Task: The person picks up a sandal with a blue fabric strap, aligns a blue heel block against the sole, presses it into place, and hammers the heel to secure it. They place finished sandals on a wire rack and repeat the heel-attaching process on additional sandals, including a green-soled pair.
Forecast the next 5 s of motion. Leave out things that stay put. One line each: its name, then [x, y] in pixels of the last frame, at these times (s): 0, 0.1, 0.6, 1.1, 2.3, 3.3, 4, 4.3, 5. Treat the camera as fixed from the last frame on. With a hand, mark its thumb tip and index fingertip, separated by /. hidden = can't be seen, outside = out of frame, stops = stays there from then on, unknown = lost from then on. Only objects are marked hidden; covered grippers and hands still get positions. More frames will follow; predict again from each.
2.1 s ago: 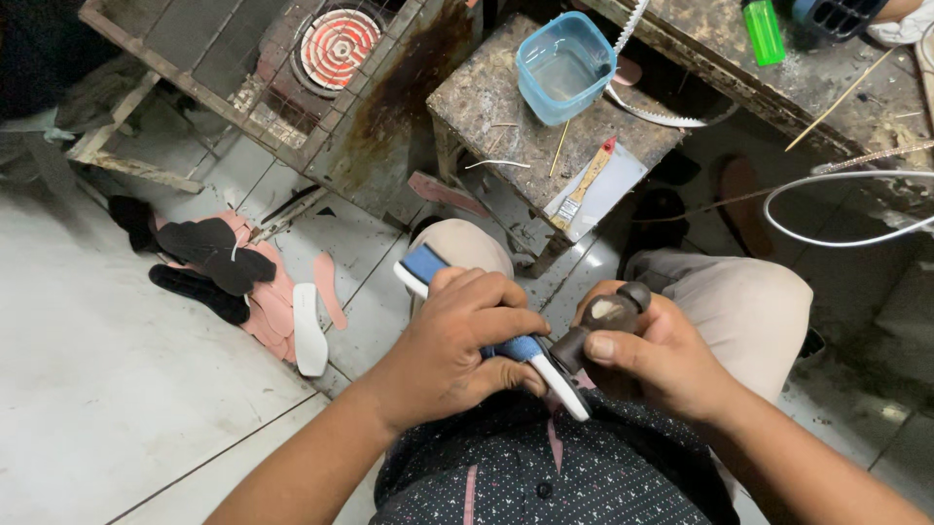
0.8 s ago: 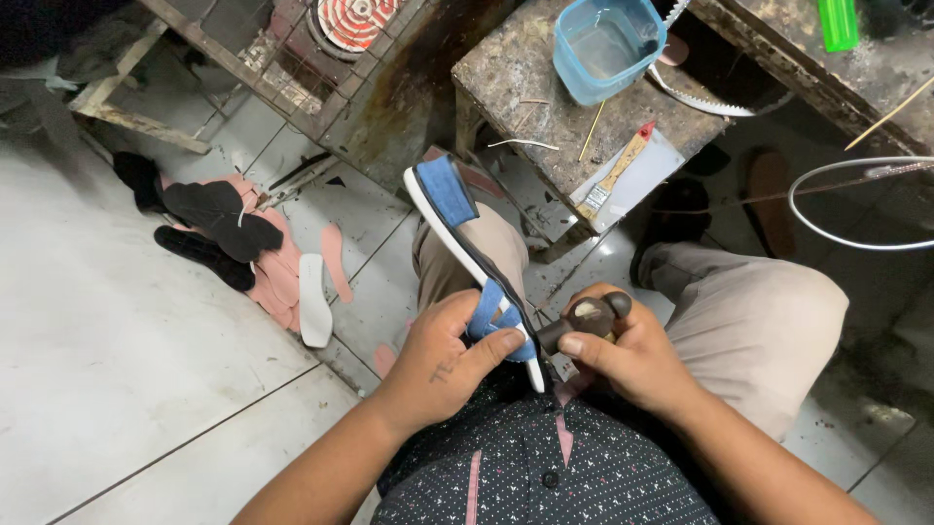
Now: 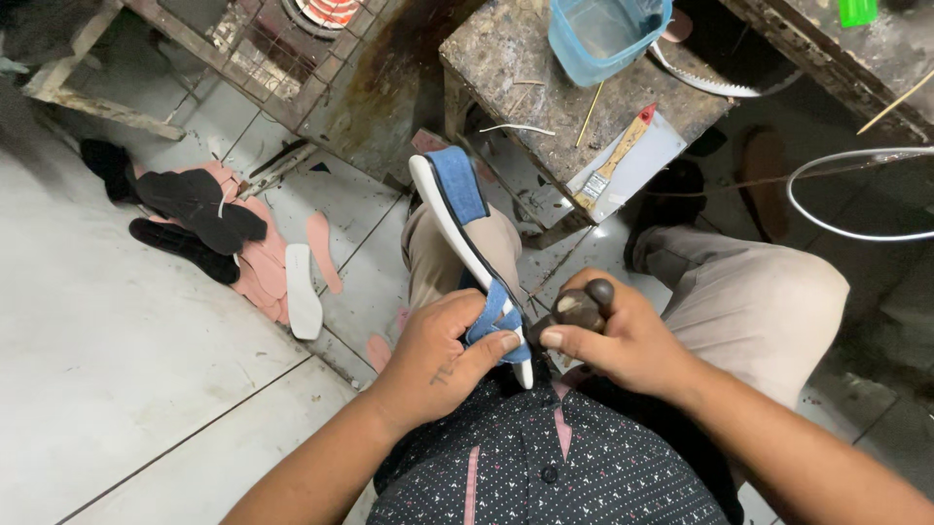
white heeled sandal with blue braided strap: [473, 262] [471, 266] [480, 270] [480, 280] [493, 302] [456, 351] [467, 287] [511, 313] [502, 235]
hammer with wooden handle: [575, 311] [579, 305] [576, 291] [561, 284] [538, 277] [550, 315] [595, 319] [618, 320] [549, 332]
left hand: [511, 340]/[505, 332] [512, 341]/[504, 330] [515, 352]/[505, 341] [512, 369]/[492, 353] [485, 251]/[466, 178] [497, 194]/[522, 234] [621, 403]/[635, 294] [497, 344]/[494, 324] [475, 222]/[502, 271]
right hand: [553, 336]/[566, 314] [551, 325]/[562, 307] [551, 310]/[563, 295] [534, 310]/[549, 289] [514, 301]/[531, 273] [505, 323]/[521, 284] [655, 304]/[566, 254] [601, 415]/[581, 285] [514, 347]/[512, 324]

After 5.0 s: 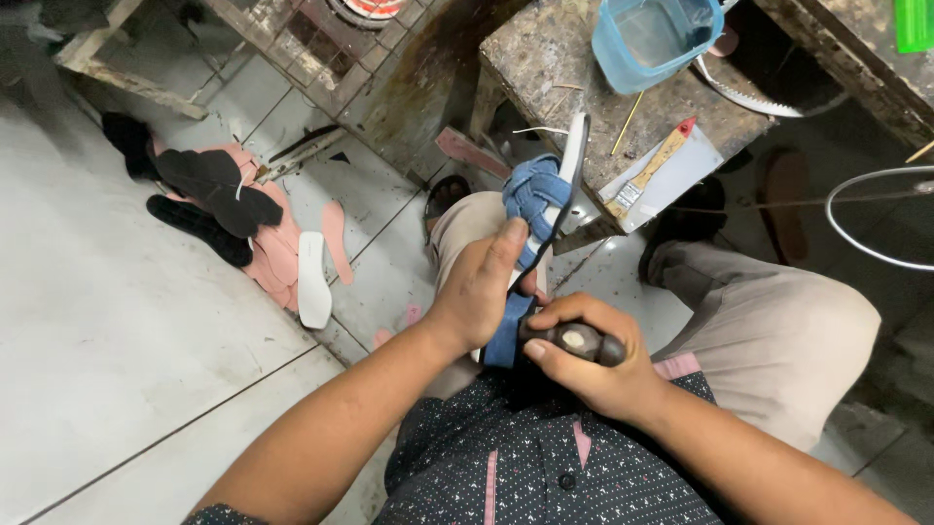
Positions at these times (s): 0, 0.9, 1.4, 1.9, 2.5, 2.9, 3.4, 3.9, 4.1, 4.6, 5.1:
white heeled sandal with blue braided strap: [534, 241] [532, 258] [474, 255] [485, 255] [495, 260] [498, 256] [502, 254] [524, 258] [527, 262] [520, 246] [509, 251]
hammer with wooden handle: [574, 341] [716, 102] [731, 126] stops
white sandal upper with blue strap and pink underside: hidden hidden outside outside outside outside [777, 368] outside outside outside outside
left hand: [510, 225]/[530, 276] [545, 282]/[542, 269] [477, 255]/[482, 234] [488, 244]/[497, 248] [504, 240]/[509, 247] [504, 235]/[513, 239] [502, 234]/[517, 228] [526, 243]/[517, 251] [523, 248]/[512, 240] [516, 245]/[522, 226] [511, 239]/[515, 226]
right hand: [537, 353]/[537, 331] [697, 120]/[732, 72] [815, 319]/[808, 301] outside outside outside [793, 389]/[734, 351] [441, 16]/outside outside outside outside

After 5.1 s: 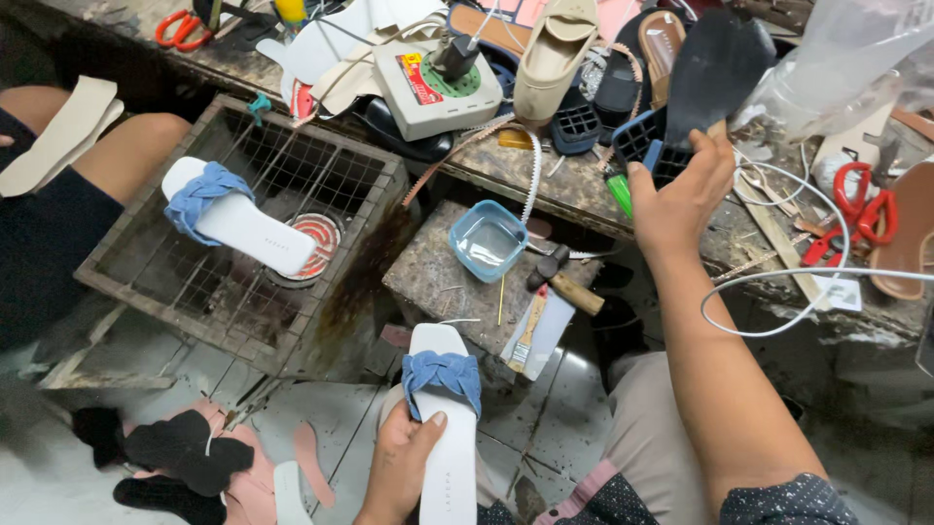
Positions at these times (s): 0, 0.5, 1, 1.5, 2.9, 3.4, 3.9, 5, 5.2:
black sole with blue heel block: [700, 99] [672, 178] [664, 194] [670, 147] [676, 123] stops
black sole with blue heel block: [575, 124] [575, 124] [575, 124] [575, 124] [575, 102] [652, 130] [467, 276] [414, 218] [364, 164]
right hand: [634, 167]/[698, 131] [632, 257]/[676, 220] [621, 276]/[660, 239] [621, 232]/[667, 197] [552, 109]/[588, 82] [693, 139]/[715, 112] [587, 245]/[559, 208] [454, 239]/[475, 169] [371, 161]/[393, 94]

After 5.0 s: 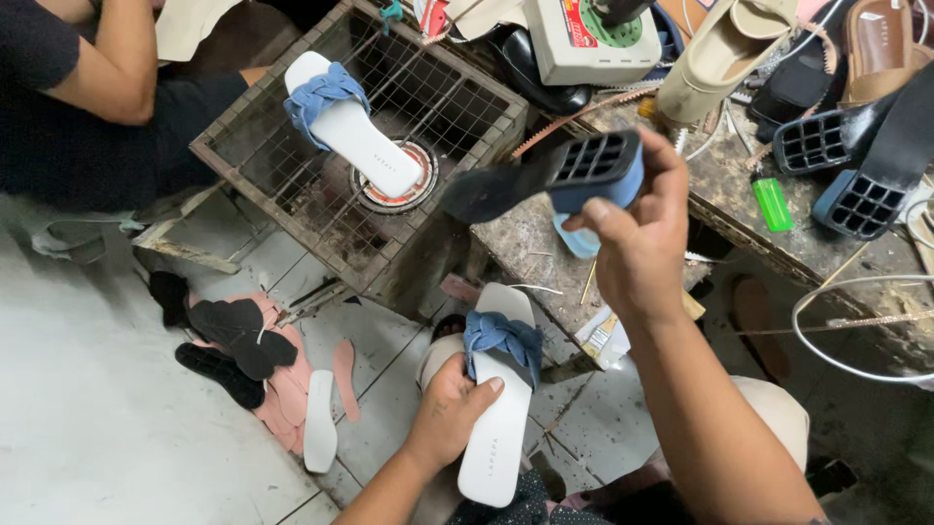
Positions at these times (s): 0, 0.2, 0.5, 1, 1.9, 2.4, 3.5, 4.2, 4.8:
white heeled sandal with blue braided strap: [499, 394] [498, 393] [499, 388] [499, 382] [498, 382] [494, 380] [501, 381] [586, 463] [555, 453]
black sole with blue heel block: [547, 175] [521, 102] [419, 78] [400, 87] [360, 104] [402, 83] [397, 119] stops
left hand: [497, 381]/[499, 367] [496, 382]/[497, 367] [497, 382]/[496, 369] [495, 381]/[496, 364] [492, 383]/[490, 365] [490, 381]/[490, 365] [495, 390]/[494, 361] [539, 387]/[574, 375] [532, 369]/[538, 369]
right hand: [588, 209]/[630, 136] [531, 99]/[577, 25] outside [390, 134]/[405, 58] [349, 196]/[362, 93] [422, 124]/[418, 80] [531, 451]/[525, 394] outside outside

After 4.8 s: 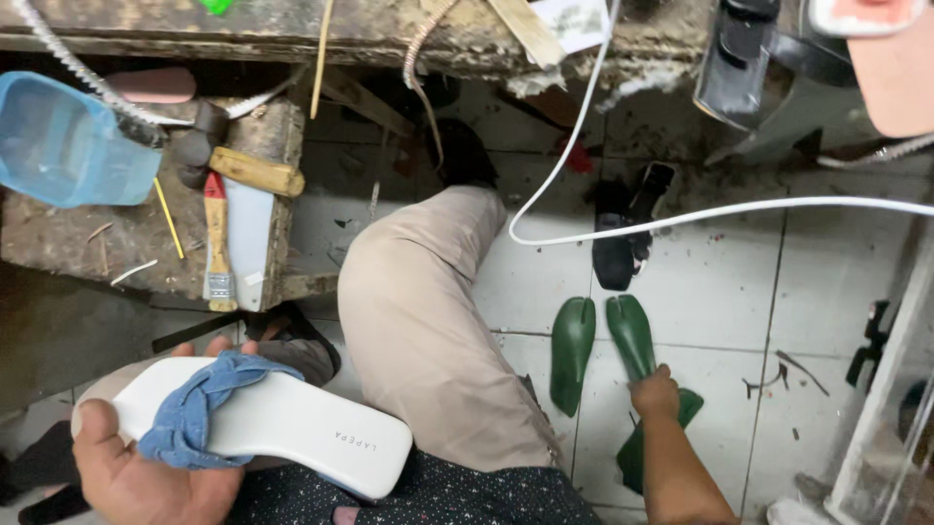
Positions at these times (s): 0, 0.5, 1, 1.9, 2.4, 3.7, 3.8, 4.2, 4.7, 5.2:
white heeled sandal with blue braided strap: [260, 423] [306, 398] [215, 409] [266, 409] [141, 499] [259, 385] [264, 382] [235, 409] [215, 423] [223, 401]
hammer with wooden handle: [238, 163] [238, 163] [238, 163] [238, 163] [238, 163] [225, 146] [220, 141] [305, 379] [258, 400] [306, 401]
green plastic shoe last: [632, 340] [610, 337] [486, 301] [289, 452] outside [70, 465] [67, 468] [56, 484] [62, 472] hidden
left hand: [83, 399]/[192, 349] [115, 359]/[209, 306] outside/[71, 319] [159, 367]/[214, 325] outside/[122, 337] [188, 450]/[155, 397] [190, 443]/[159, 389] [178, 469]/[150, 411] [204, 476]/[148, 425] [175, 448]/[144, 407]
right hand: [611, 368]/[656, 358] [603, 350]/[611, 362] [539, 348]/[542, 290] [390, 506]/[355, 394] outside/[321, 417] [246, 194]/[250, 125] [235, 181]/[242, 127] [321, 414]/[310, 358] [289, 423]/[264, 381] [320, 435]/[312, 383]

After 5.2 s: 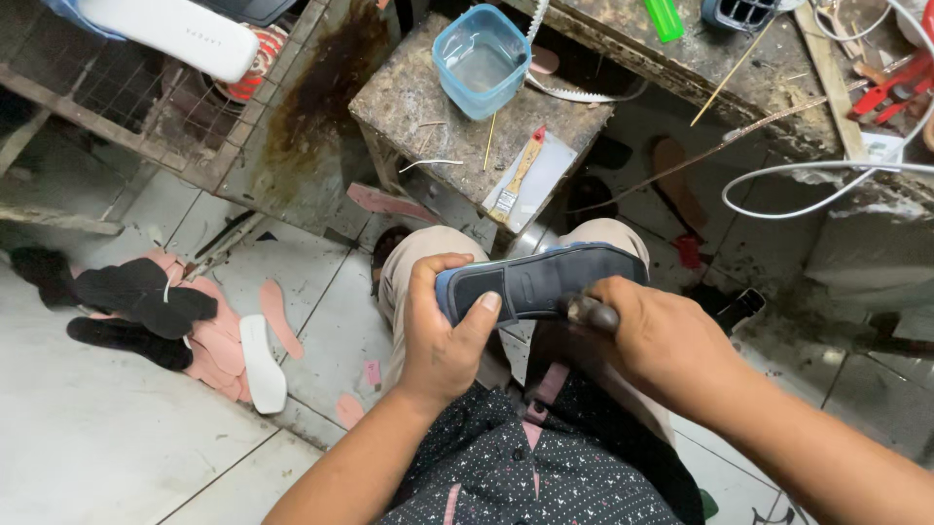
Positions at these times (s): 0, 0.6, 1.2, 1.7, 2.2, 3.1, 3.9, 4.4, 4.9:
white heeled sandal with blue braided strap: [540, 283] [533, 282] [552, 288] [561, 284] [566, 281] [565, 284] [564, 274] [563, 275] [541, 270]
hammer with wooden handle: [593, 312] [564, 285] [566, 307] [636, 301] [657, 292] [694, 303] [707, 317] [837, 326] [632, 290]
left hand: [490, 299]/[462, 262] [494, 294]/[459, 239] [510, 334]/[477, 262] [525, 316]/[533, 244] [545, 269]/[549, 250] [542, 278]/[550, 250] [539, 272]/[551, 241] [542, 276]/[555, 243] [511, 316]/[517, 249]
right hand: [580, 343]/[591, 304] [561, 320]/[568, 282] [576, 364]/[593, 330] [634, 341]/[651, 312] [657, 332]/[669, 318] [686, 330]/[703, 339] [688, 338]/[703, 326] [729, 321]/[732, 330] [635, 324]/[655, 314]

